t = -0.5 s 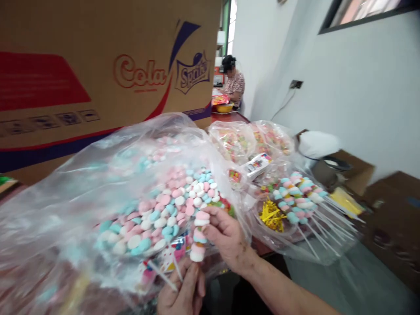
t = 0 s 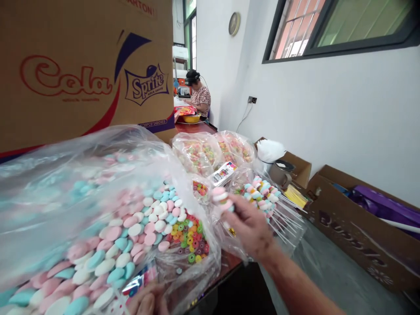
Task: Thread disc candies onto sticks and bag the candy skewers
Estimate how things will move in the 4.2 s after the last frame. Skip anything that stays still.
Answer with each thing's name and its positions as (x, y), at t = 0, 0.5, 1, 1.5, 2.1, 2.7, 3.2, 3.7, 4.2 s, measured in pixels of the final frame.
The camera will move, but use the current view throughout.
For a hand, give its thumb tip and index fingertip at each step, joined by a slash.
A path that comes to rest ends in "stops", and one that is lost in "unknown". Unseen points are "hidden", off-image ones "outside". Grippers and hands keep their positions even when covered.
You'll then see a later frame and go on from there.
pink and white candy skewer: (222, 202) (260, 189) hidden hidden hidden hidden hidden hidden hidden
right hand: (225, 212)/(219, 200) (256, 192)/(255, 185) (163, 282)/(153, 286) outside (112, 286)/(94, 295) (97, 314)/outside (99, 311)/(93, 313) outside (153, 271)/(147, 270)

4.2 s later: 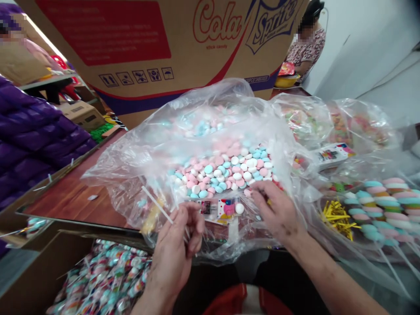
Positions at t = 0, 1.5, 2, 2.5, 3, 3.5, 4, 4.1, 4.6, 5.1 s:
white skewer stick: (168, 207) (215, 204) (228, 205) (236, 210) (238, 214) (242, 213) stops
white skewer stick: (158, 206) (197, 218) (208, 215) (207, 218) (211, 224) (223, 222) (226, 219) (226, 219) (225, 221) (223, 223)
pink and white disc candy pair: (240, 208) (240, 207) (251, 202) (247, 206) (252, 200) (258, 194) (253, 197) (253, 198) (248, 198) (240, 215)
left hand: (189, 205)/(201, 207) (222, 211)/(228, 220) (231, 217)/(234, 225) (235, 223)/(236, 227) (235, 228)/(234, 229) (235, 227)/(237, 237) (237, 224)/(240, 237) (237, 224)/(240, 238) (239, 224)/(241, 226) (247, 225)/(243, 228)
right hand: (252, 196)/(246, 193) (242, 209)/(237, 209) (261, 202)/(249, 196) (251, 206)/(241, 204) (250, 205)/(243, 207) (261, 195)/(260, 191) (255, 197)/(252, 192) (254, 197)/(250, 192) (254, 204)/(244, 191) (250, 220)/(239, 204)

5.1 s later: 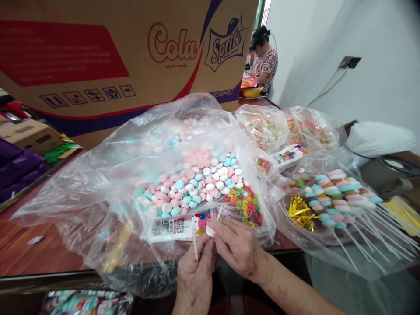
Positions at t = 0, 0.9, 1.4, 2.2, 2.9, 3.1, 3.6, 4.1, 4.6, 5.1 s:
white skewer stick: (214, 226) (209, 227) (215, 228) (220, 226) (218, 227) (219, 228) (215, 230) (210, 224) (198, 223) (198, 225)
white skewer stick: (195, 243) (188, 248) (194, 246) (208, 239) (205, 237) (206, 239) (201, 236) (191, 241) (179, 243) (176, 245)
pink and white disc candy pair: (211, 230) (208, 230) (214, 230) (218, 230) (216, 229) (217, 230) (213, 234) (208, 231) (197, 232) (196, 233)
green gummy ring: hidden hidden hidden (230, 205) (225, 212) (225, 213) (216, 227) (211, 222) (199, 221) (198, 223)
pink and white disc candy pair: hidden hidden hidden hidden hidden hidden hidden hidden (232, 198) (221, 201)
left hand: (217, 240)/(217, 243) (210, 241)/(214, 247) (213, 244)/(215, 263) (215, 241)/(214, 263) (214, 241)/(215, 260) (215, 242)/(214, 263) (214, 239)/(217, 251) (209, 238)/(210, 259) (199, 240)/(204, 253) (198, 240)/(202, 252)
right hand: (220, 235)/(207, 220) (238, 201)/(237, 206) (236, 210)/(234, 213) (231, 205)/(234, 202) (234, 210)/(222, 204) (234, 211)/(222, 206) (226, 232)/(209, 225) (227, 191)/(220, 189) (234, 200)/(228, 202) (228, 202)/(221, 202)

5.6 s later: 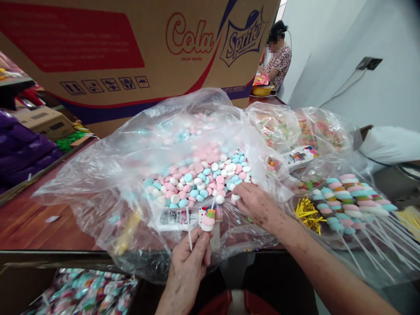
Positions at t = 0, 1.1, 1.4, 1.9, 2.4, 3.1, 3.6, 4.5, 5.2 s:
white skewer stick: (209, 217) (223, 221) (224, 220) (221, 220) (223, 221) (214, 220) (216, 220) (217, 223) (226, 227)
white skewer stick: (190, 233) (211, 230) (215, 228) (212, 229) (212, 232) (197, 233) (198, 234) (200, 236) (214, 246)
pink and white disc candy pair: (207, 224) (219, 227) (221, 226) (218, 225) (220, 227) (212, 226) (213, 226) (214, 229) (222, 233)
green gummy ring: (211, 214) (224, 219) (226, 217) (223, 217) (225, 219) (215, 219) (217, 219) (218, 222) (227, 226)
pink and white disc candy pair: (235, 199) (238, 193) (236, 195) (230, 200) (230, 207) (217, 211) (219, 211) (221, 213) (232, 219)
left hand: (209, 231)/(214, 239) (218, 233)/(215, 258) (220, 232)/(221, 252) (218, 233)/(222, 246) (220, 235)/(222, 246) (213, 231)/(214, 251) (213, 234)/(216, 252) (213, 239)/(215, 257) (222, 238)/(225, 250)
right hand: (239, 197)/(235, 198) (239, 193)/(239, 191) (238, 195)/(238, 191) (233, 202)/(227, 198) (236, 213)/(224, 204) (254, 200)/(251, 203) (253, 206)/(249, 208) (245, 209)/(239, 209) (242, 200)/(243, 197)

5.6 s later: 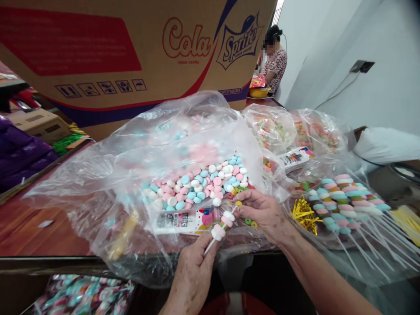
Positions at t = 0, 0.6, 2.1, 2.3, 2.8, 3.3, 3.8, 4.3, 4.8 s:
white skewer stick: (222, 227) (224, 227) (208, 226) (205, 225) (205, 222) (206, 221) (206, 221) (215, 226) (215, 223)
white skewer stick: (210, 245) (211, 248) (192, 242) (188, 244) (187, 240) (189, 239) (190, 240) (202, 246) (201, 245)
pink and white disc candy pair: (218, 232) (220, 234) (206, 233) (202, 232) (202, 229) (202, 228) (203, 228) (212, 232) (211, 231)
green gummy ring: (223, 226) (224, 226) (208, 225) (206, 225) (205, 222) (206, 221) (207, 221) (216, 226) (215, 223)
pink and white disc candy pair: (228, 219) (229, 220) (211, 217) (207, 216) (207, 213) (209, 212) (210, 213) (220, 218) (219, 215)
yellow gummy ring: (238, 204) (239, 205) (212, 211) (209, 209) (209, 206) (211, 205) (212, 206) (223, 211) (222, 209)
pink and white disc candy pair: hidden hidden hidden hidden (234, 200) (226, 201) (224, 202) (231, 197) (226, 200)
left hand: (218, 237)/(221, 239) (219, 241)/(225, 244) (209, 239)/(208, 261) (203, 239)/(204, 259) (203, 237)/(205, 253) (203, 236)/(205, 253) (205, 235)/(208, 250) (211, 238)/(212, 256) (211, 236)/(211, 255)
right hand: (236, 208)/(237, 201) (237, 209)/(238, 202) (231, 205)/(221, 198) (219, 204)/(211, 199) (237, 199)/(233, 199) (228, 199)/(226, 203) (228, 204)/(222, 204) (232, 196)/(233, 193) (228, 200)/(223, 194)

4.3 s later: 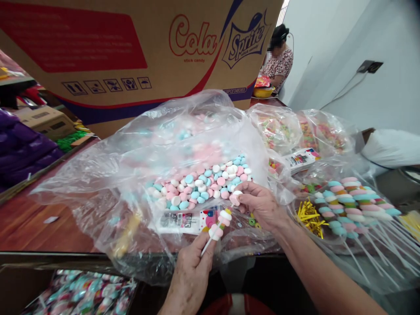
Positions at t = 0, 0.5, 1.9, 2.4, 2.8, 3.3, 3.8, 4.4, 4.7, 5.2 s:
white skewer stick: (220, 226) (220, 223) (237, 215) (354, 178) (368, 185) hidden hidden hidden hidden hidden
white skewer stick: (207, 246) (206, 245) (217, 234) (212, 229) (207, 223) (200, 216) (210, 216) (200, 216) (199, 217) (212, 217)
pink and white disc candy pair: (216, 232) (215, 231) (232, 228) (350, 196) hidden hidden hidden hidden hidden hidden
green gummy ring: (220, 226) (220, 223) (235, 221) hidden hidden hidden hidden hidden hidden hidden
pink and white disc candy pair: (224, 218) (223, 215) (237, 213) hidden hidden hidden hidden hidden hidden hidden
yellow gummy ring: (228, 212) (227, 209) (240, 206) (354, 174) hidden hidden hidden hidden hidden hidden
pink and white disc candy pair: (236, 198) (231, 200) (242, 198) (356, 164) (365, 178) hidden hidden hidden hidden hidden
pink disc candy: hidden hidden hidden hidden hidden hidden hidden hidden (235, 211) (239, 202)
left hand: (216, 238)/(216, 256) (216, 236)/(215, 256) (233, 240)/(231, 254) unknown
right hand: (237, 197)/(238, 193) (233, 200)/(228, 195) (243, 204)/(245, 186) (351, 182)/(345, 162) (378, 185)/(368, 184) (301, 223)/(294, 207) (264, 231)/(251, 223) (228, 199)/(219, 193) (239, 212)/(231, 213) (240, 203)/(236, 203)

